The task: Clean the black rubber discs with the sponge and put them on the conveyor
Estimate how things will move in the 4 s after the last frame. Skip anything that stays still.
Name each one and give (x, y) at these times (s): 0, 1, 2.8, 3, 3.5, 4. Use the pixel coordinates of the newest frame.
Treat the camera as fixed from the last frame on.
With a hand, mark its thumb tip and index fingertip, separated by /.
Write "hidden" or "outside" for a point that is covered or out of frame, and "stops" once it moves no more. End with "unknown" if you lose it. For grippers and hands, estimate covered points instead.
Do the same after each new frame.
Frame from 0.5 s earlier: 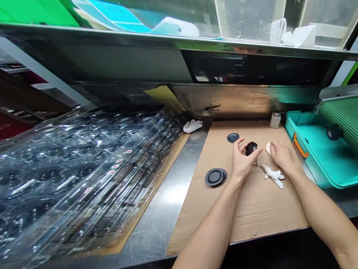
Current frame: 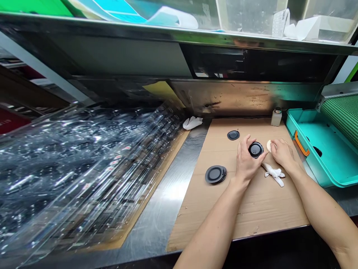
black rubber disc: (256, 149) (225, 157) hidden hidden hidden hidden
left hand: (267, 153)/(252, 135) (231, 153)/(229, 148) (277, 259)/(272, 237) (275, 255)/(269, 234) (269, 243)/(264, 230) (257, 227)/(261, 231)
right hand: (273, 144)/(271, 143) (263, 149)/(264, 143) outside outside outside outside

